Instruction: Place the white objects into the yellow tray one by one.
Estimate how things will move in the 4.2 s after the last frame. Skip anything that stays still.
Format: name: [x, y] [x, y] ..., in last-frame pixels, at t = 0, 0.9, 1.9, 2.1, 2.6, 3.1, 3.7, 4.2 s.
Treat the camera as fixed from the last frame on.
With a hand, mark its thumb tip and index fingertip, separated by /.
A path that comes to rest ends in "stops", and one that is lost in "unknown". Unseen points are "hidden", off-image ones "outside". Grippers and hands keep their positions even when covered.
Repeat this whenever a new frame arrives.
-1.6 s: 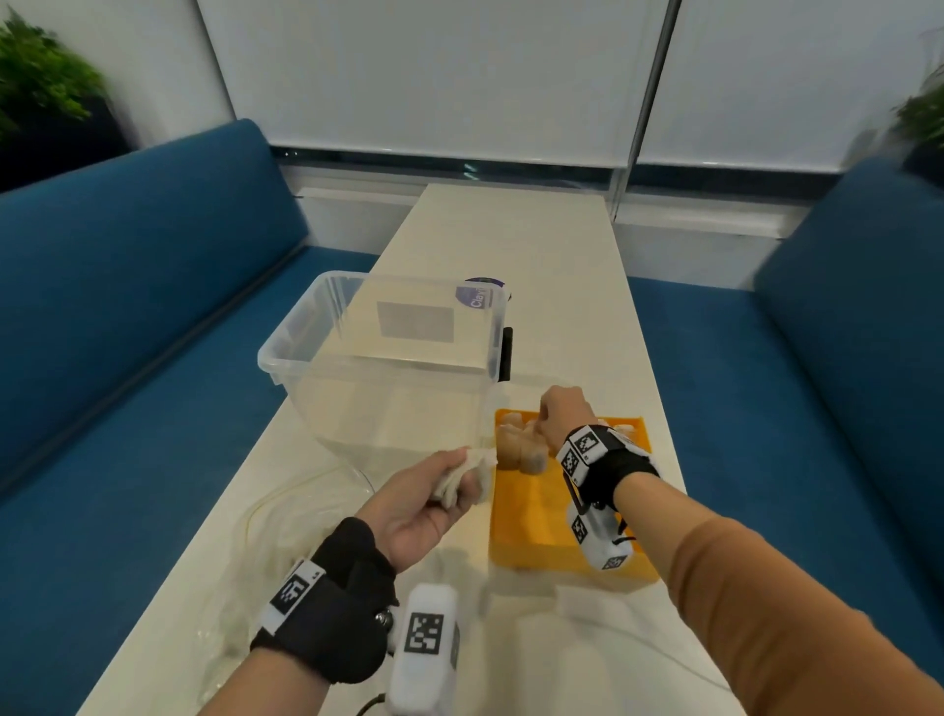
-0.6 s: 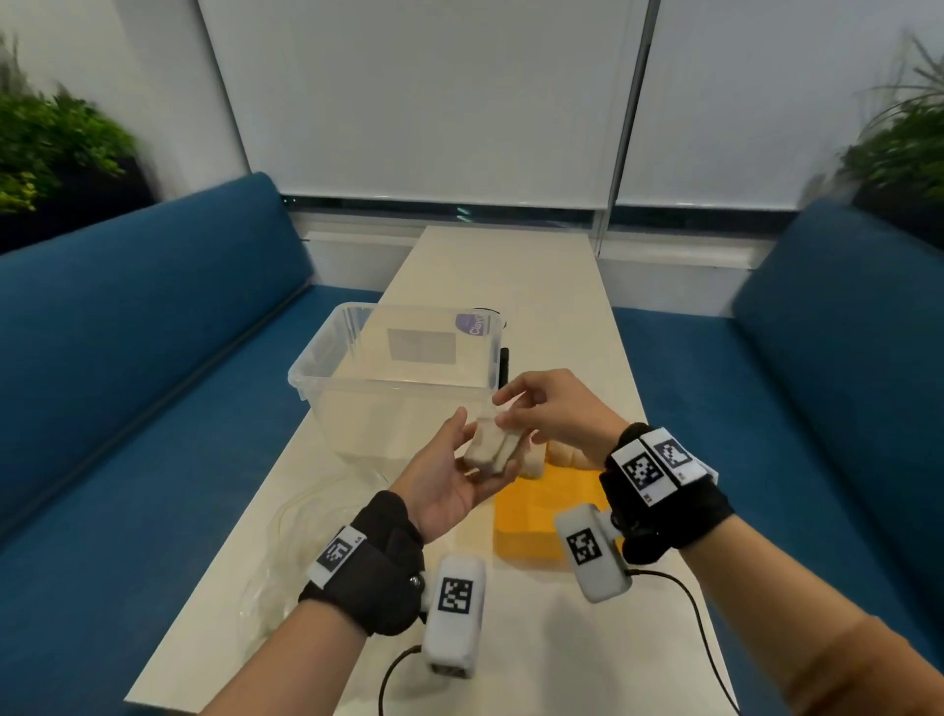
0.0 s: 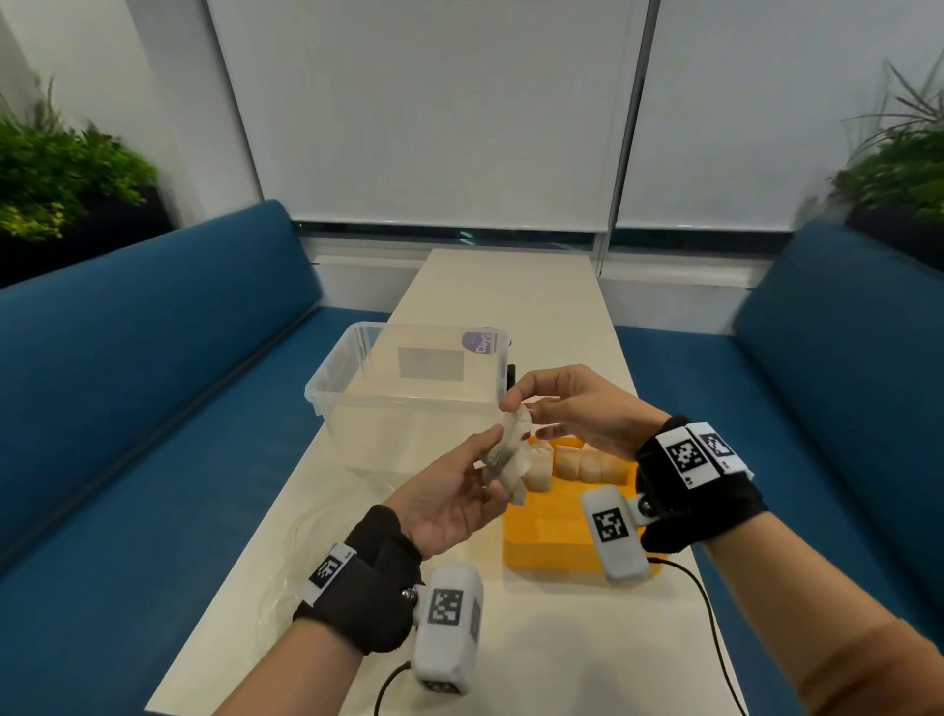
first bunch of white sachets: [510, 455] [543, 454] [507, 456] [495, 459] [483, 459] [489, 458] [513, 462] [520, 453]
white sachet: hidden hidden [575, 410] [572, 481] [564, 470] stops
white sachet: hidden hidden hidden hidden hidden hidden [521, 421] [562, 412]
left hand: [503, 425]/[527, 443] [527, 429]/[547, 441] [504, 430]/[517, 435] [493, 432]/[506, 436] [482, 433]/[496, 438] [486, 427]/[500, 431] [526, 441]/[527, 430] [536, 459]/[536, 429]
right hand: [520, 414]/[504, 412] [547, 402]/[538, 401] [575, 396]/[569, 400] [575, 458]/[570, 463] [572, 436]/[567, 440] [550, 410]/[554, 414] [524, 393]/[514, 394] [568, 384]/[559, 385]

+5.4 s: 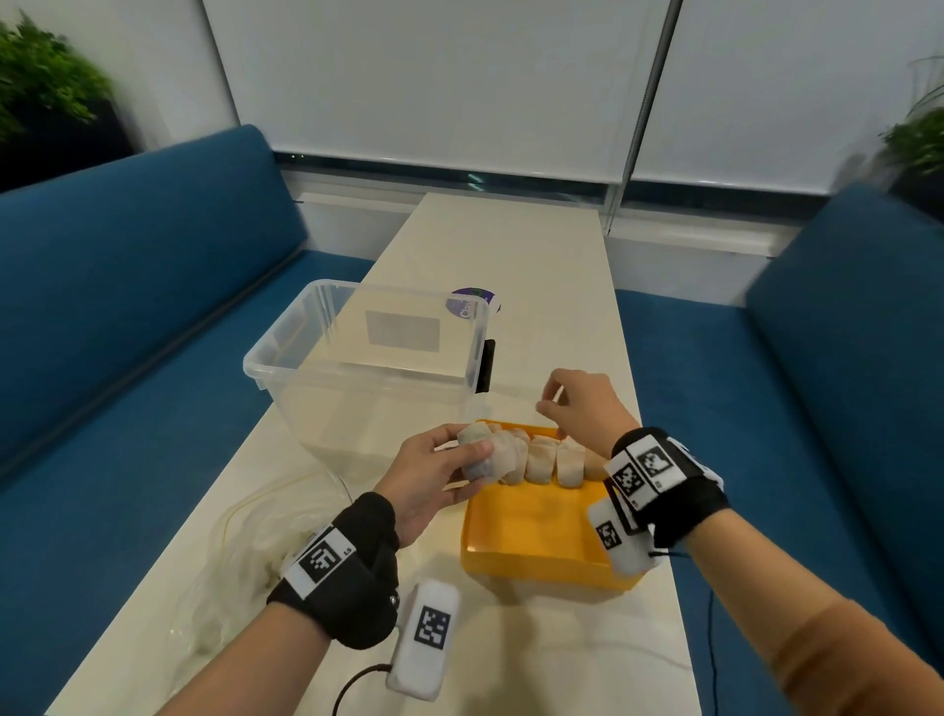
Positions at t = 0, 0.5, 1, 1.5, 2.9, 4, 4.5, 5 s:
first bunch of white sachets: [484, 452] [496, 436] [488, 449] [497, 465] hidden hidden hidden hidden
white sachet: hidden hidden [522, 439] [578, 430] [596, 471] stops
white sachet: hidden hidden hidden hidden [484, 466] [475, 420] [486, 489] hidden
left hand: [489, 440]/[484, 426] [484, 414]/[500, 418] [525, 468]/[516, 433] [512, 460]/[513, 457] [486, 448]/[492, 453] [420, 449]/[434, 414] [263, 487]/[280, 469] unknown
right hand: [539, 400]/[545, 402] [515, 414]/[509, 414] [530, 401]/[522, 398] [589, 413]/[581, 407] [538, 408]/[540, 412] [473, 393]/[472, 392] [482, 468]/[480, 469] unknown

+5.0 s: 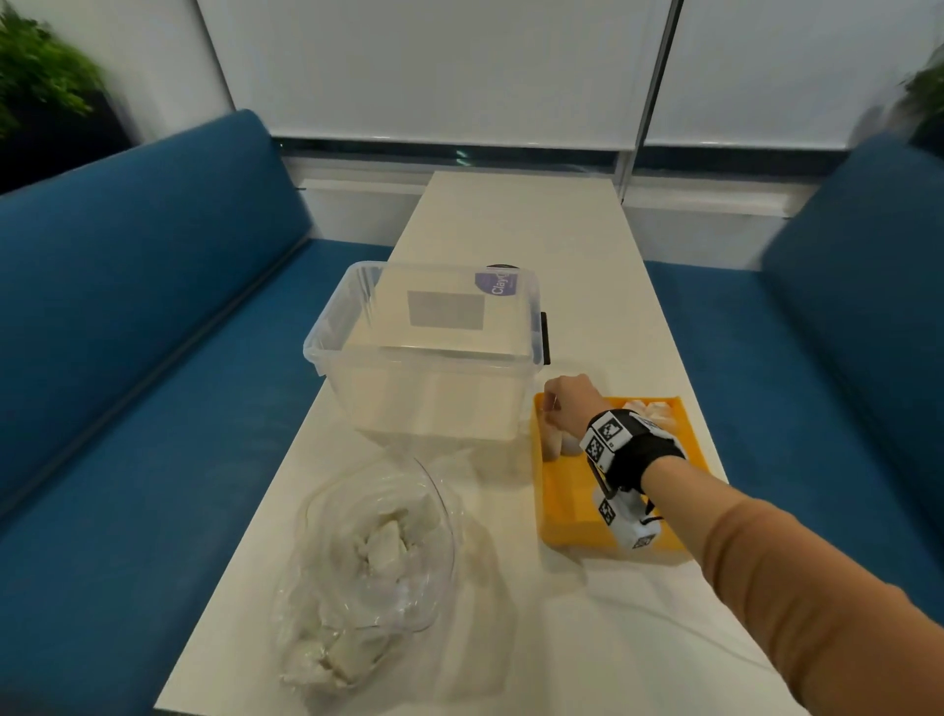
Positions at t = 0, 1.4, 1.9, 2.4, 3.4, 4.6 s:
second bunch of white sachets: hidden hidden hidden [355, 533] [343, 448] [558, 398]

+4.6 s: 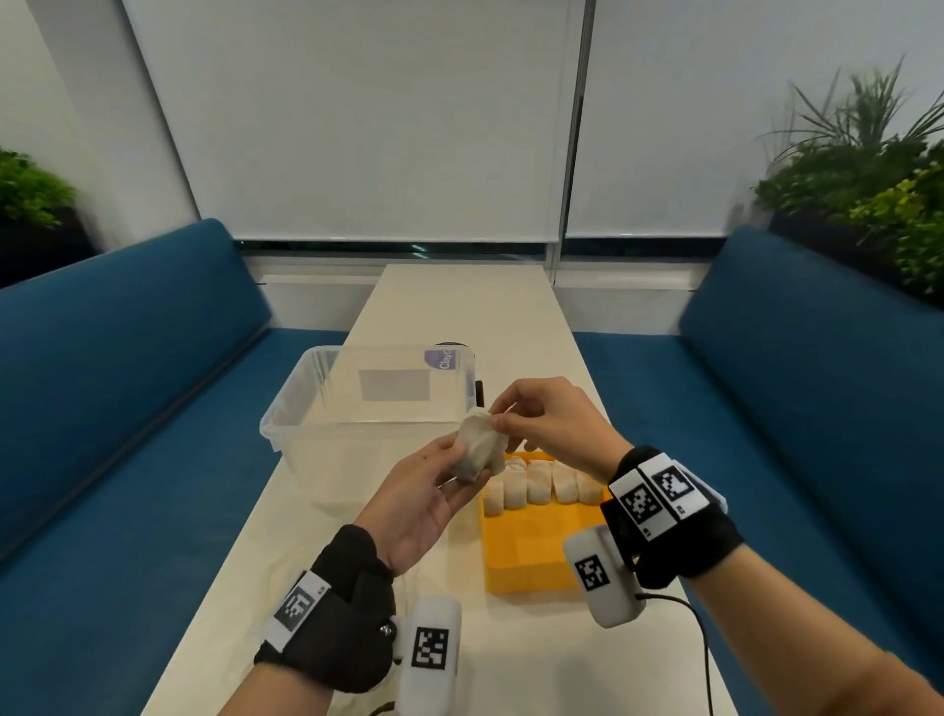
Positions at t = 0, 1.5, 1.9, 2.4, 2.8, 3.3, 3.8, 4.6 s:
second bunch of white sachets: [478, 446] [440, 483] [497, 450] [571, 469] [607, 483] [579, 461] hidden hidden
white sachet: hidden hidden hidden hidden hidden hidden [576, 453] [565, 490]
white sachet: hidden hidden hidden hidden hidden hidden [510, 476] [463, 478]
left hand: [462, 439]/[481, 429] [437, 475]/[445, 468] [499, 454]/[494, 440] [534, 439]/[564, 458] [609, 485]/[608, 470] [575, 461]/[585, 461] [508, 458]/[518, 462] [459, 460]/[472, 467]
right hand: [488, 416]/[488, 413] [544, 453]/[538, 451] [507, 433]/[504, 424] [588, 447]/[572, 435] [618, 455]/[614, 441] [607, 446]/[599, 445] [582, 437]/[574, 439] [569, 449]/[562, 445]

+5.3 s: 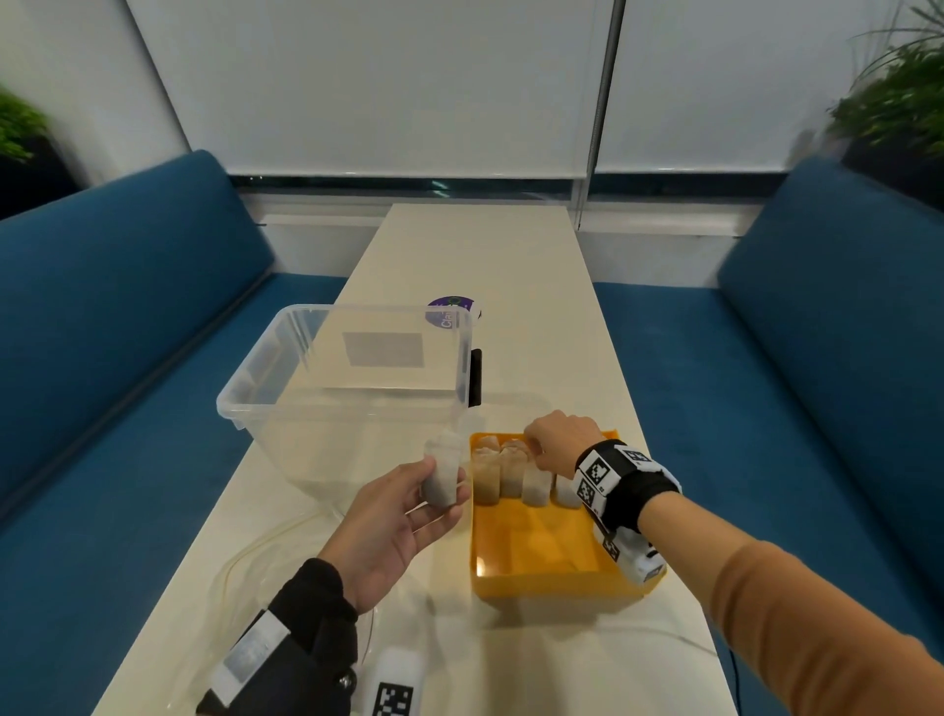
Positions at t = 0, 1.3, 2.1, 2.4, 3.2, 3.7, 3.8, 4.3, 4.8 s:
clear plastic bag of sachets: [254, 598] [254, 598] [254, 598] [254, 598] [287, 672] [292, 605] [292, 612] [296, 625] [327, 597]
white sachet: [443, 472] [592, 435] [603, 489] stops
left hand: [433, 457]/[452, 462] [561, 475]/[553, 433] [452, 518]/[457, 496] [417, 528]/[428, 509] [245, 675]/[262, 616] [259, 623]/[248, 551] [258, 630]/[251, 548] [239, 637]/[266, 569] [361, 584]/[317, 543]
right hand: [541, 445]/[538, 449] [595, 404]/[584, 405] [603, 443]/[597, 447] [600, 417]/[584, 417] [305, 695]/[315, 593] [319, 635]/[333, 558] [317, 576]/[344, 525] [338, 662]/[387, 552] [341, 654]/[393, 562]

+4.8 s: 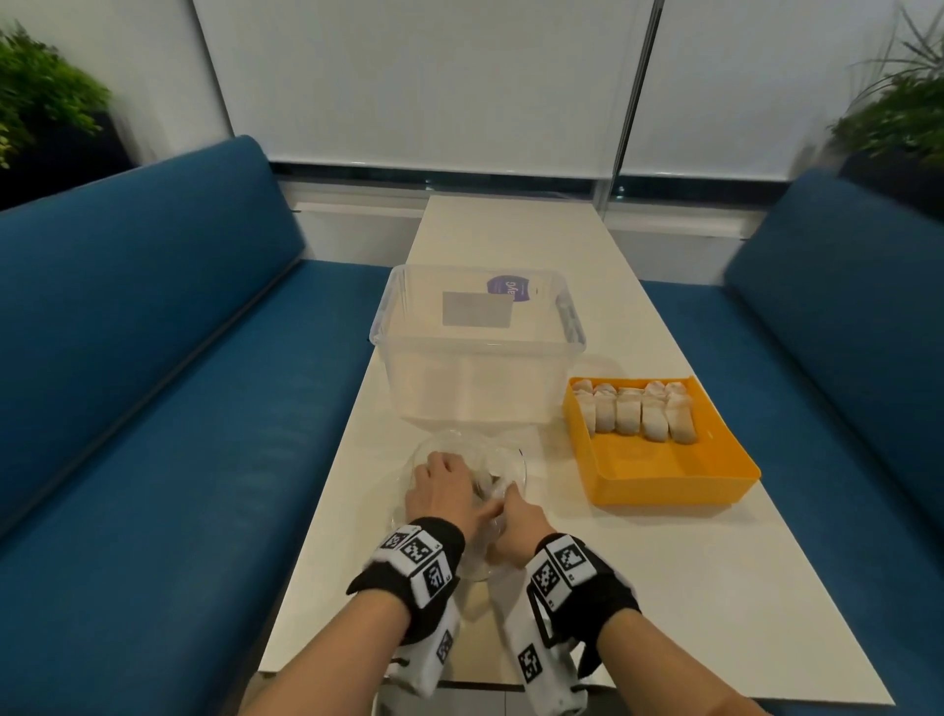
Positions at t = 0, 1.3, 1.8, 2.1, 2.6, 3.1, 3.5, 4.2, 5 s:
third bunch of white sachets: hidden [441, 441] [437, 447] [432, 433] [465, 404] [546, 392] [581, 382] [529, 414] [570, 401]
white sachet: hidden hidden hidden hidden hidden [584, 346] [648, 345] [586, 423] [629, 407]
left hand: [509, 486]/[454, 460] [439, 435]/[455, 408] [448, 420]/[475, 426] [437, 407]/[461, 406] [480, 357]/[495, 355] [579, 350]/[569, 344] [614, 368]/[601, 359] [552, 396]/[541, 391] [596, 365]/[583, 360]
right hand: [489, 547]/[516, 479] [466, 419]/[450, 442] [449, 432]/[446, 433] [445, 421]/[445, 426] [478, 350]/[474, 353] [580, 318]/[574, 316] [645, 314]/[640, 315] [592, 398]/[583, 398] [612, 356]/[608, 360]

